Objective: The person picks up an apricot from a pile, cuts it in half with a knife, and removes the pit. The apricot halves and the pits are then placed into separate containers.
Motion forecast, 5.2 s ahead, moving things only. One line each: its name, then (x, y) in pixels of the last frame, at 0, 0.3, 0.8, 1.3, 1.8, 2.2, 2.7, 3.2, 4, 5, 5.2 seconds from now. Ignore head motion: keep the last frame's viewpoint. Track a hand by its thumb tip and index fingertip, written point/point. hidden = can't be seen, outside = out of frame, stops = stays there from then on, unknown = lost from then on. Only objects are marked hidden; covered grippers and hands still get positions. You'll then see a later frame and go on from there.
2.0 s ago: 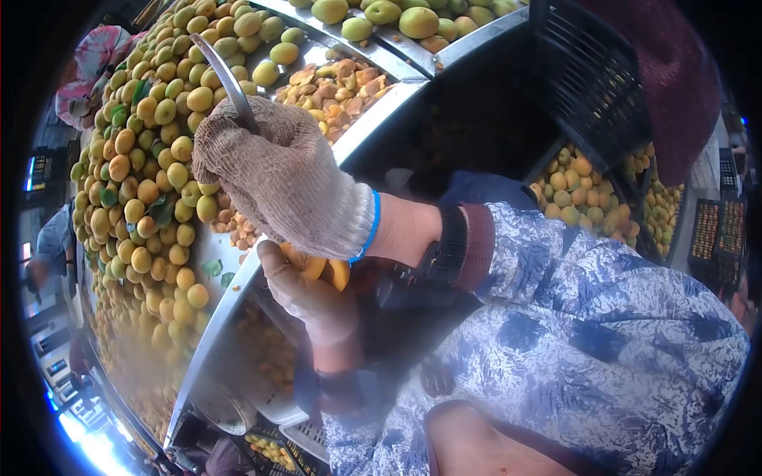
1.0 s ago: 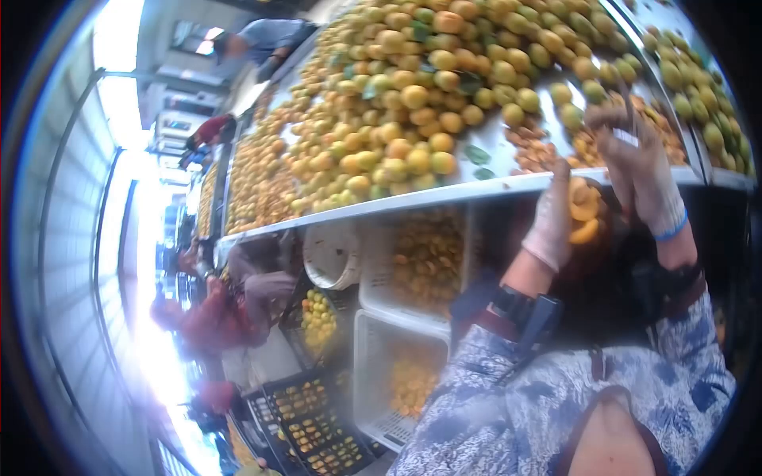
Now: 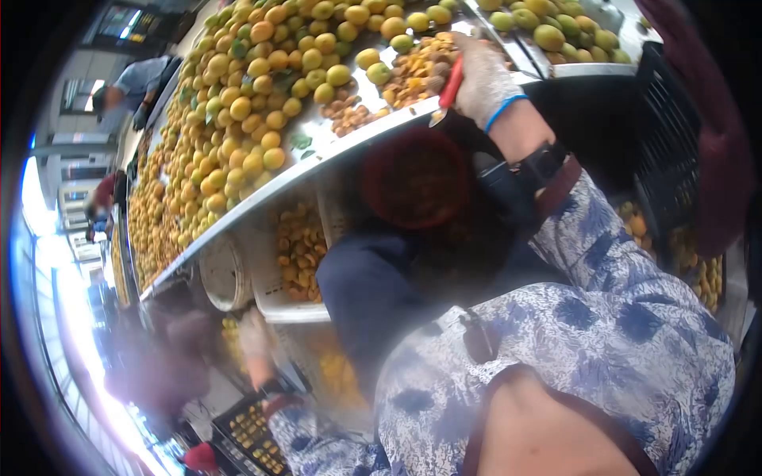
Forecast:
red-handled curved knife: (454, 77) (446, 69) (447, 47) (464, 42) (506, 11) (476, 7) (370, 82) (350, 98) (361, 113) (353, 126) (352, 128)
yellow-orange apricot: hidden hidden hidden hidden hidden (369, 51) (348, 103) (337, 112) (350, 112) (313, 124) (310, 119)
left hand: (267, 318)/(260, 316) (253, 293)/(258, 296) (281, 142)/(262, 135) (316, 92)/(298, 90) (406, 20)/(388, 7) (381, 52)/(361, 49) (344, 96)/(356, 85) (305, 94)/(334, 87) (327, 85)/(346, 104) (267, 120)/(319, 106) (262, 120)/(312, 98)
right hand: (449, 35)/(443, 45) (442, 32)/(435, 43) (448, 17)/(437, 28) (461, 14)/(455, 24) (489, 7)/(488, 19) (467, 5)/(454, 15) (375, 90)/(371, 67) (362, 112)/(361, 81) (369, 129)/(376, 112) (357, 140)/(373, 131) (354, 142)/(370, 132)

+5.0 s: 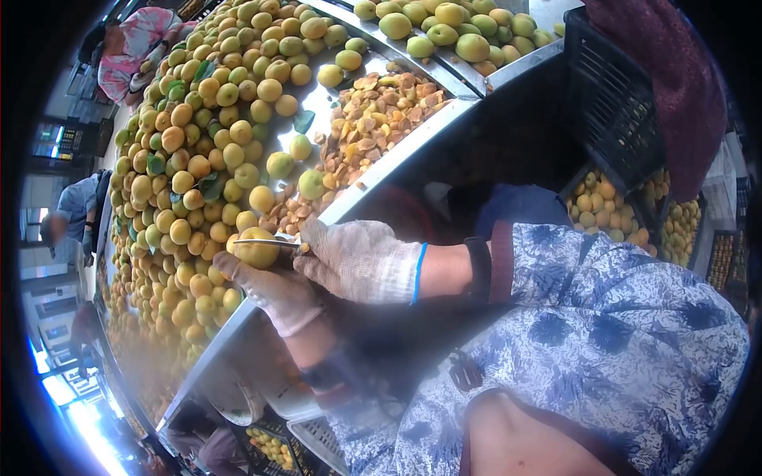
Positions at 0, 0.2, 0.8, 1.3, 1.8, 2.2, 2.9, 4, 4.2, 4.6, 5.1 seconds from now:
red-handled curved knife: (295, 246) (296, 248) (293, 257) (296, 250) (299, 250) (308, 235) (298, 245) (309, 207) (310, 269) (357, 112) (369, 81)
yellow-orange apricot: (256, 248) (251, 249) (249, 249) (261, 242) (268, 243) (285, 233) (292, 245) (275, 227) (280, 253) (300, 254) (356, 242)
left hand: (212, 263)/(254, 223) (209, 273)/(245, 222) (223, 265)/(261, 222) (232, 248)/(270, 215) (225, 252)/(256, 226) (258, 236)/(273, 206) (312, 239)/(297, 222) (243, 237)/(273, 199) (245, 247)/(268, 217) (258, 233)/(294, 213) (310, 208)/(347, 199)
right hand: (306, 262)/(316, 241) (303, 265)/(313, 242) (301, 266)/(312, 245) (305, 258)/(314, 237) (308, 260)/(316, 238) (318, 242)/(307, 206) (323, 246)/(314, 236) (304, 243)/(268, 211) (304, 269)/(269, 245) (332, 85)/(303, 107) (331, 84)/(316, 113)

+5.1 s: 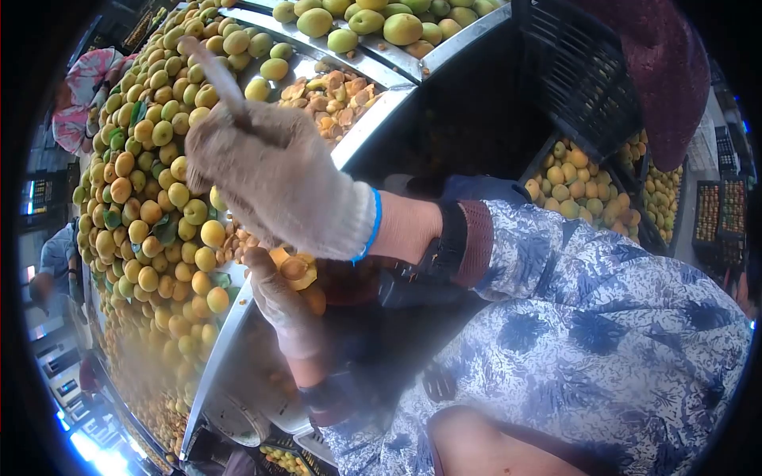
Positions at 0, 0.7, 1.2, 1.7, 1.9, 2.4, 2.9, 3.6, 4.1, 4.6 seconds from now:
red-handled curved knife: (242, 117) (268, 147) (275, 168) (281, 183) (279, 171) (264, 170) (223, 254) (234, 270) (242, 274) (247, 292)
yellow-orange apricot: (298, 275) (294, 294) (257, 294) (210, 388) (280, 408) hidden hidden hidden hidden hidden
yellow apricot: hidden hidden hidden hidden hidden hidden (203, 285) (230, 287) (233, 293) (208, 296)
left hand: (240, 252)/(284, 228) (236, 272)/(284, 254) (201, 274)/(230, 247) (191, 380)/(189, 370) (243, 397)/(233, 396) (202, 275)/(186, 270) (178, 289)/(195, 265) (204, 284)/(214, 263) (201, 288)/(227, 272) (174, 316)/(199, 262)
right hand: (196, 140)/(194, 175) (241, 114)/(238, 154) (224, 258)/(226, 243) (248, 148)/(252, 157) (257, 130)/(256, 150) (242, 183)/(246, 179) (228, 271)/(212, 231) (247, 285)/(225, 242) (253, 291)/(247, 266) (253, 311)/(235, 249)

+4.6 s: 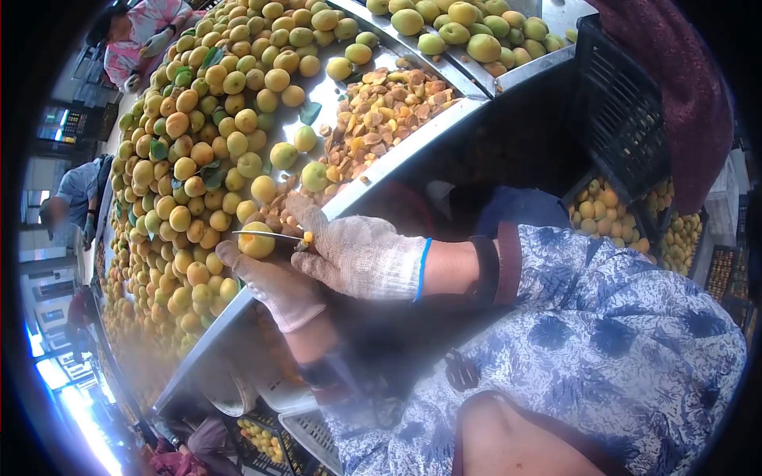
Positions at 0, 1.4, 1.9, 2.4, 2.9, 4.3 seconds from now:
red-handled curved knife: (304, 240) (297, 239) (289, 238) (316, 230) (323, 201) (314, 217)
yellow apricot: (256, 239) (270, 231) (298, 227) (310, 228) (302, 228) (285, 236)
left hand: (214, 249)/(253, 205) (237, 240)/(267, 206) (304, 217)/(302, 208) (315, 221)/(312, 210) (294, 227)/(303, 218) (255, 235)/(280, 209)
right hand: (306, 259)/(302, 198) (305, 253)/(302, 206) (319, 248)/(323, 219) (335, 240)/(338, 237) (339, 242)/(351, 238) (294, 241)/(291, 231)

